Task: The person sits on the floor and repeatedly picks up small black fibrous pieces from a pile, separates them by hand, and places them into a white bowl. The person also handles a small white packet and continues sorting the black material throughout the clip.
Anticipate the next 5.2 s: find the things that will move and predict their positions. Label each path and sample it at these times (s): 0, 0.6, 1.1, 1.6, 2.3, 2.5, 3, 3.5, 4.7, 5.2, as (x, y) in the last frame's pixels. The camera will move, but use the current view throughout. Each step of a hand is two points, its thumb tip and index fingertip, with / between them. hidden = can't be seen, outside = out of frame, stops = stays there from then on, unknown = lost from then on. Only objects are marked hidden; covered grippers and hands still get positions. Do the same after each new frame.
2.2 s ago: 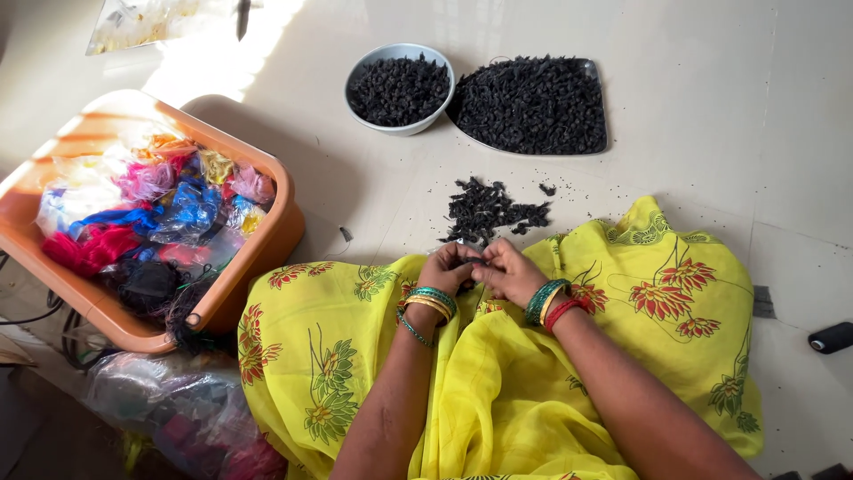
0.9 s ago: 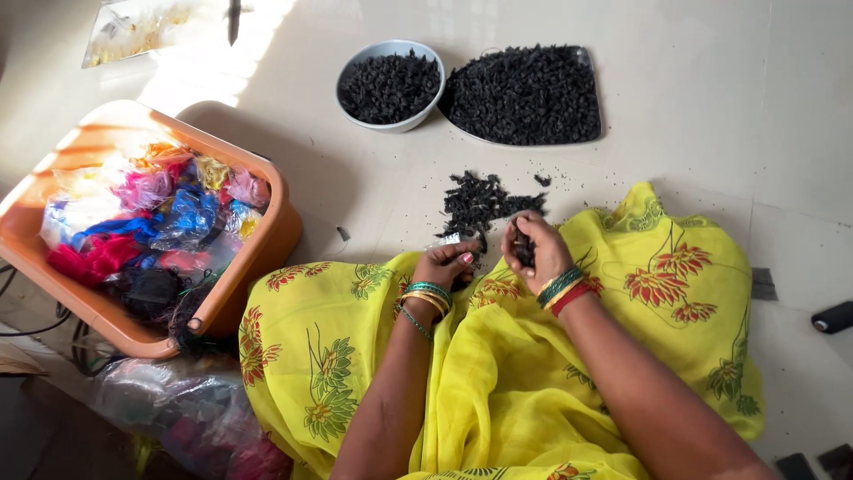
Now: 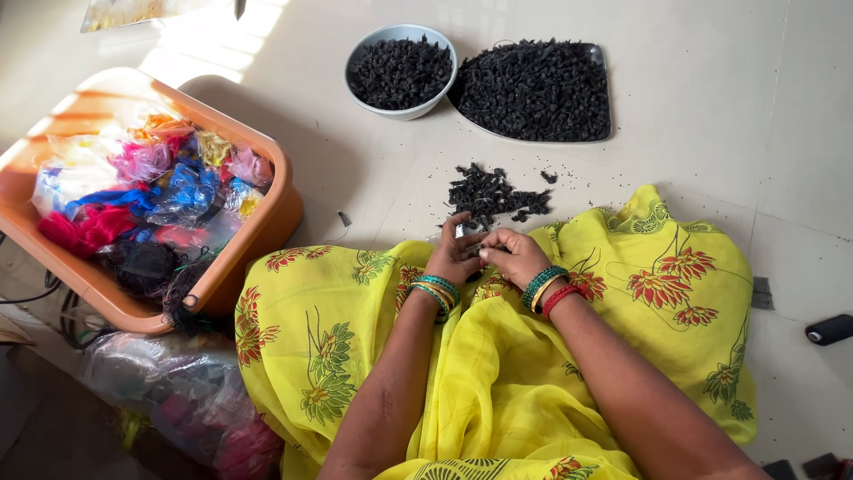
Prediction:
strand of black fibrous pieces: (475, 255) (483, 239) (480, 240) (481, 240) (481, 251) (481, 252) (479, 239) (479, 238) (483, 240) (472, 250)
left hand: (486, 258)/(467, 214) (486, 251)/(485, 246) (481, 245)/(475, 243) (475, 240)/(477, 237) (485, 252)/(479, 232) (490, 261)/(488, 235) (487, 250)/(487, 245) (486, 241)/(478, 238) (487, 246)/(481, 236) (466, 235)/(457, 220)
right hand: (483, 253)/(484, 250) (488, 243)/(491, 247) (488, 242)/(492, 244) (509, 236)/(510, 239) (482, 245)/(489, 250) (476, 246)/(486, 255) (482, 241)/(493, 253) (488, 234)/(495, 248) (486, 242)/(492, 239) (515, 226)/(513, 233)

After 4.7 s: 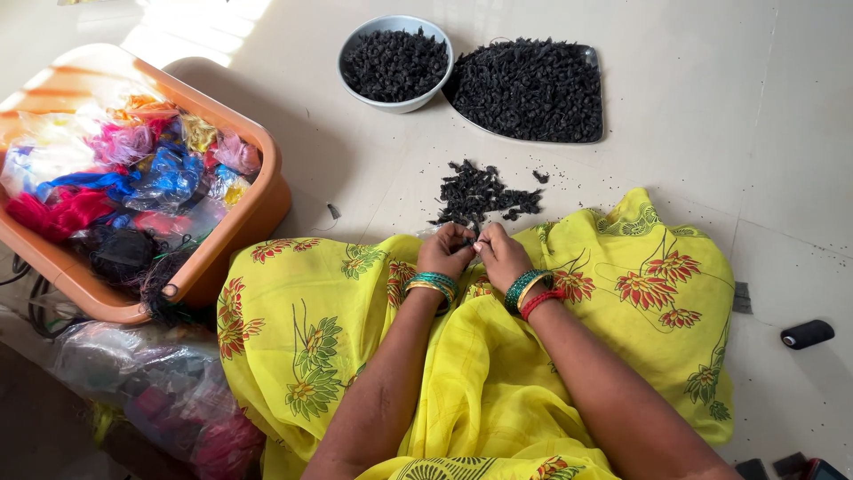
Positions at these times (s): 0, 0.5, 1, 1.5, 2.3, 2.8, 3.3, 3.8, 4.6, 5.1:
left hand: (478, 248)/(472, 237) (456, 235)/(447, 220) (464, 235)/(454, 210) (476, 241)/(475, 237) (467, 245)/(464, 241) (462, 245)/(470, 232) (468, 248)/(460, 223) (474, 244)/(453, 235) (464, 238)/(467, 231) (469, 244)/(470, 241)
right hand: (476, 243)/(483, 240) (507, 229)/(505, 236) (474, 247)/(472, 239) (481, 239)/(483, 238) (474, 238)/(485, 253) (509, 224)/(503, 228) (471, 250)/(460, 241) (475, 244)/(482, 239) (489, 236)/(486, 234) (473, 248)/(471, 236)

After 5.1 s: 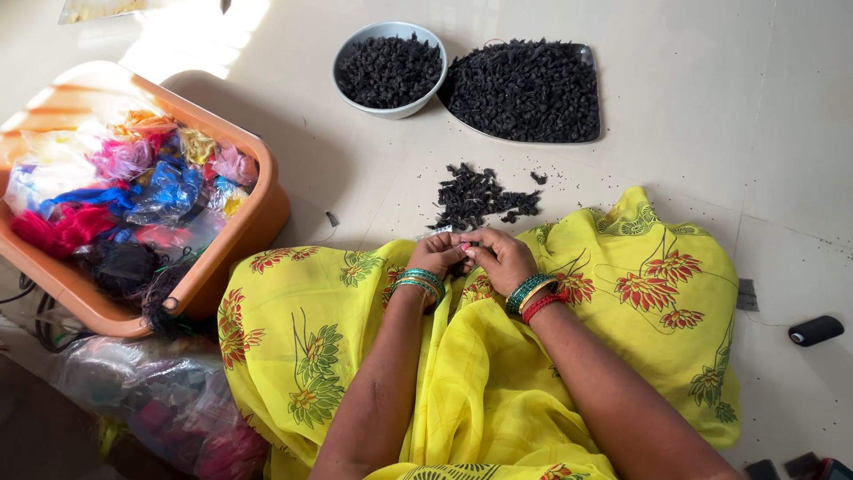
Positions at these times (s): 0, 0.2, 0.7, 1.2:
right hand: (469, 250)/(467, 238) (471, 246)/(479, 245) (482, 234)/(481, 243) (481, 236)/(482, 245)

